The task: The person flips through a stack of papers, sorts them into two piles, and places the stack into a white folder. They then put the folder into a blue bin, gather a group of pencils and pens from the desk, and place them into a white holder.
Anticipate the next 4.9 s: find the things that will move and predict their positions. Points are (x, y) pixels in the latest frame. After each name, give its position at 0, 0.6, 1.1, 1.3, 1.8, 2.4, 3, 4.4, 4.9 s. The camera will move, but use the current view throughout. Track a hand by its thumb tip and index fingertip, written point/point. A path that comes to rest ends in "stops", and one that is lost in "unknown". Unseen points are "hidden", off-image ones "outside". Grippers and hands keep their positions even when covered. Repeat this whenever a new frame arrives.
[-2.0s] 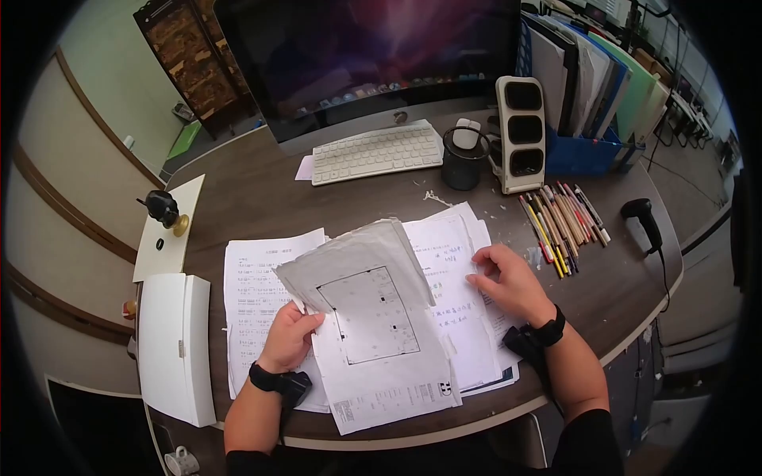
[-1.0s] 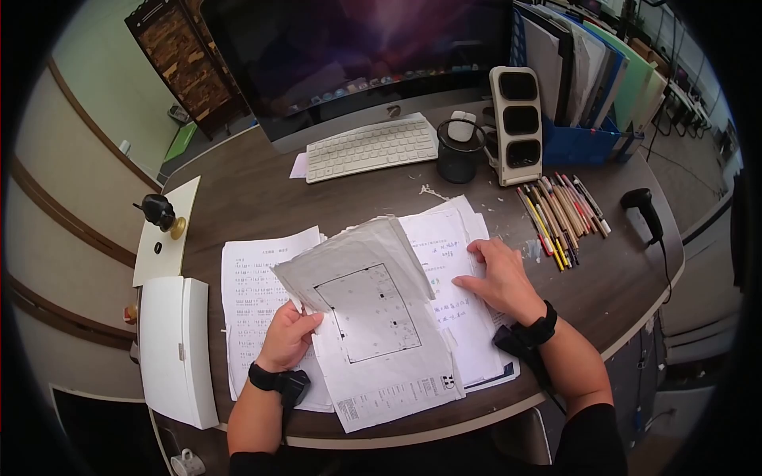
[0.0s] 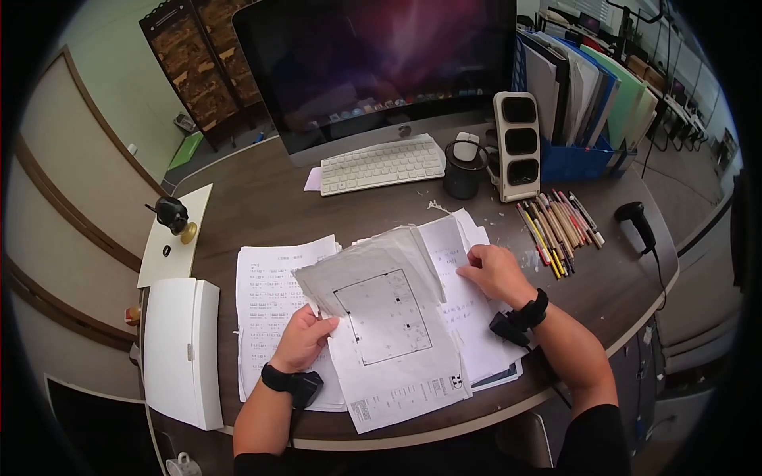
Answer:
sheaf of papers with floor plan on top: (383, 326) (387, 325) (387, 325) (386, 325) (389, 331) (393, 339) (393, 336) (291, 329) (288, 318)
white sheet with a few lines of blue notes: (461, 300) (470, 293) (470, 293) (473, 283) (479, 310) hidden hidden hidden hidden
sheet covered in blue handwriting: hidden hidden hidden hidden (473, 259) (473, 259) (473, 259) (461, 295) (462, 294)
left hand: (334, 321)/(342, 303) (337, 317)/(343, 300) (337, 317)/(343, 300) (337, 317)/(343, 300) (340, 316)/(346, 308) (339, 314)/(350, 314) (336, 310)/(349, 311) (269, 354)/(265, 335) (263, 335)/(248, 317)
right hand: (462, 271)/(472, 267) (496, 258)/(499, 247) (500, 255)/(505, 252) (509, 252)/(511, 244) (488, 277)/(480, 270) (458, 311)/(441, 296) (445, 331)/(435, 324) (499, 267)/(505, 240) (496, 264)/(501, 236)

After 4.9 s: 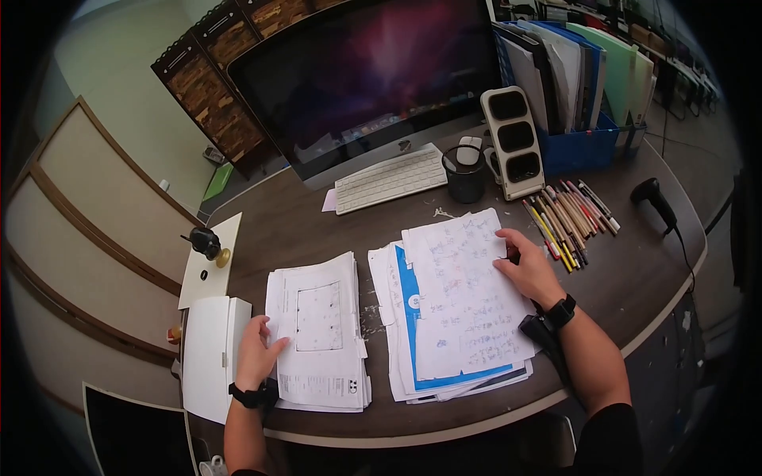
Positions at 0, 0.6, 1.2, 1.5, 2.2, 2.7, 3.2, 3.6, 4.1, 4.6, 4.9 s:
sheet covered in blue handwriting: (467, 295) (455, 293) (393, 308) (392, 316) (392, 317) (386, 315) (360, 330) (351, 318) hidden hidden hidden
blue and white brochure: (411, 309) (411, 309) (411, 309) (471, 312) (474, 306) (515, 258) (399, 338) (386, 327) (383, 331) (378, 338) (344, 333)
left hand: (286, 341)/(274, 326) (394, 336)/(369, 287) (353, 313)/(357, 299) (355, 317)/(359, 303) (357, 317)/(364, 305) (347, 312)/(357, 301) (353, 312)/(371, 305) (352, 311)/(371, 306) (364, 321)/(370, 303) (366, 322)/(368, 303) (331, 319)/(336, 295)
right hand: (499, 263)/(502, 234) (499, 271)/(497, 264) (504, 264)/(507, 257) (487, 277)/(499, 269) (496, 263)/(494, 252) (555, 216)/(539, 201) (456, 287)/(456, 257) (454, 282)/(456, 251) (454, 292)/(456, 260) (459, 297)/(462, 264) (484, 273)/(486, 265)

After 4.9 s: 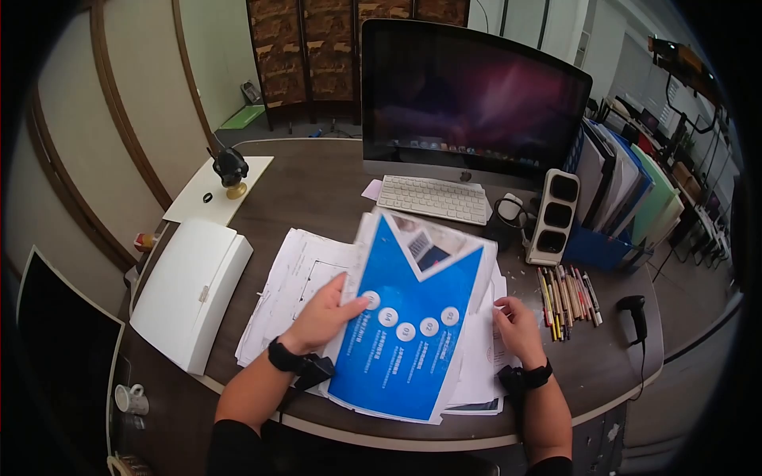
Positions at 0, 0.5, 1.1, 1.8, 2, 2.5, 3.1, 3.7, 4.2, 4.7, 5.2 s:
blue and white brochure: (407, 318) (326, 306) (357, 308) stops
white report with blue logo: (479, 351) (479, 351) (479, 351) (483, 321) (481, 321) (481, 306) (456, 304) (315, 297) (310, 301) (325, 294) (325, 294)
left hand: (369, 301)/(374, 280) (292, 283)/(291, 269) (357, 332)/(362, 301) (368, 340)/(369, 319) (365, 336)/(366, 314) (410, 321)/(402, 293) (400, 316)/(404, 308) (270, 292)/(275, 285) (273, 298)/(275, 287) (412, 369)/(421, 339) (416, 375)/(424, 339)
right hand: (495, 313)/(497, 307) (486, 324)/(501, 308) (481, 328)/(493, 324) (497, 316)/(501, 316) (495, 316)/(500, 309) (502, 308)/(502, 312) (509, 301)/(506, 302) (502, 318)/(511, 303) (504, 320)/(512, 317) (500, 326)/(510, 320) (500, 327)/(508, 314)

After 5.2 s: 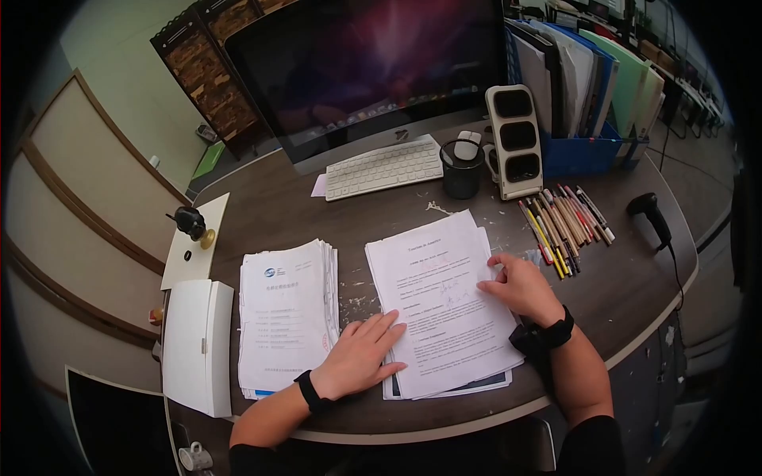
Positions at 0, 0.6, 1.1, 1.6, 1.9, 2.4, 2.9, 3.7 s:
printed essay titled Tourism in America: (445, 305) (447, 296) (404, 298) (374, 299) (377, 302) (379, 303) (393, 305) (363, 291)
printed sheet with colored highlights: hidden hidden (468, 301) (468, 301) (468, 301) (471, 287) (475, 300) (430, 387)
left hand: (403, 366)/(402, 326) (399, 361)/(395, 318) (359, 314)/(364, 295) (329, 305)/(336, 290) (331, 306)/(339, 292) (332, 306)/(339, 291) (337, 306)/(344, 295) (313, 296)/(321, 285)
right hand: (485, 288)/(494, 268) (487, 273)/(484, 268) (475, 276)/(470, 275) (489, 283)/(500, 273) (480, 289)/(500, 278) (493, 262)/(494, 257) (459, 287)/(447, 268) (492, 270)/(497, 262)

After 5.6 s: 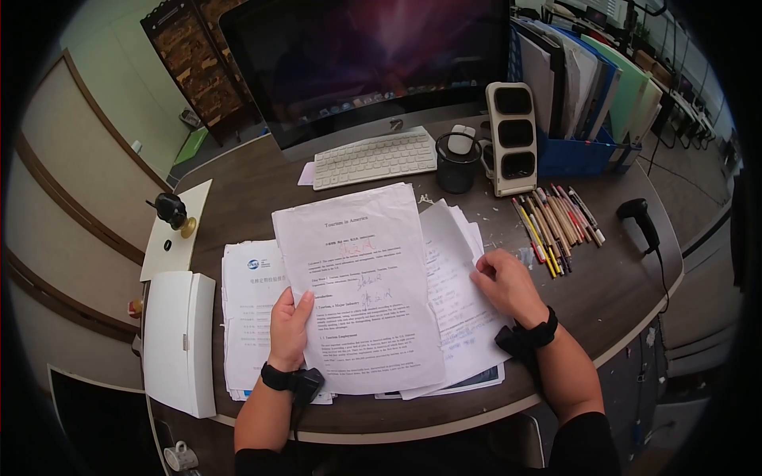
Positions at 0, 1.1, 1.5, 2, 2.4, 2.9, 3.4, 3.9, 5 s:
printed essay titled Tourism in America: (362, 292) (394, 302) (392, 299) (415, 289) (427, 305) (415, 282) (406, 261) (263, 245) (269, 312)
worksheet with blue handwritten answers: (457, 297) (389, 194) (379, 193) hidden hidden hidden hidden hidden hidden
left hand: (309, 293)/(316, 281) (336, 304)/(341, 283) (333, 304)/(341, 287) (355, 334)/(358, 307) (365, 337)/(374, 314) (365, 325)/(375, 312) (355, 326)/(362, 305) (234, 316)/(239, 293) (247, 349)/(224, 317)
right hand: (478, 275)/(484, 267) (452, 290)/(439, 280) (450, 295)/(438, 280) (499, 291)/(498, 270) (480, 298)/(489, 255) (467, 287)/(462, 272) (457, 296)/(448, 275) (473, 267)/(466, 264) (480, 271)/(481, 261)

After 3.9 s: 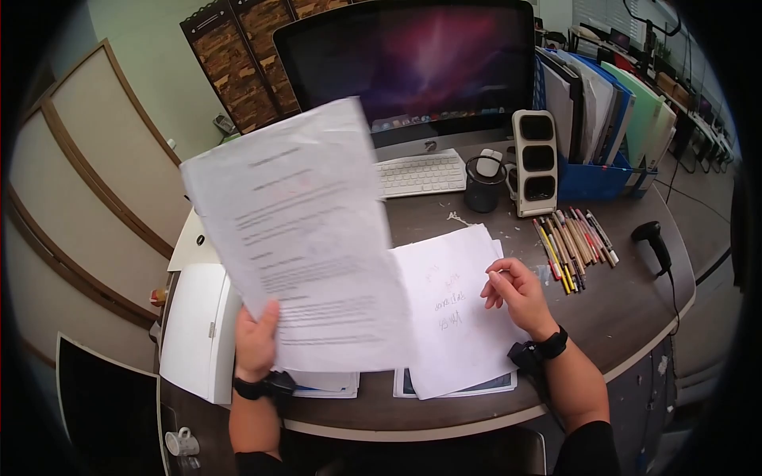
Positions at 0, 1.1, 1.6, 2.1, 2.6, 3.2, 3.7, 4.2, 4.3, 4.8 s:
printed essay titled Tourism in America: (305, 244) (304, 305) stops
mostly blank sheet with faint scribbles: (452, 309) (452, 309) (452, 309) (462, 295) (415, 294) (405, 290) (411, 292) (413, 294) (415, 294) (425, 292)
sheet with red and black notes: hidden hidden hidden hidden (490, 257) (490, 257) (490, 257) (500, 266) (501, 265) (494, 232)
left hand: (273, 304)/(278, 284) (275, 341)/(257, 309) (398, 374)/(404, 342) (405, 346)/(405, 321) (381, 304)/(382, 292) (366, 298)/(373, 289) (373, 301)/(378, 293) (374, 301)/(380, 293) (376, 301)/(382, 294) (385, 301)/(385, 285)
right hand: (494, 275)/(488, 274) (500, 281)/(501, 273) (499, 292)/(506, 275) (504, 278)/(507, 277) (492, 277)/(487, 281) (494, 295)/(506, 281) (492, 290)/(503, 280) (500, 274)/(502, 268) (501, 271)/(500, 262) (481, 292)/(473, 271)

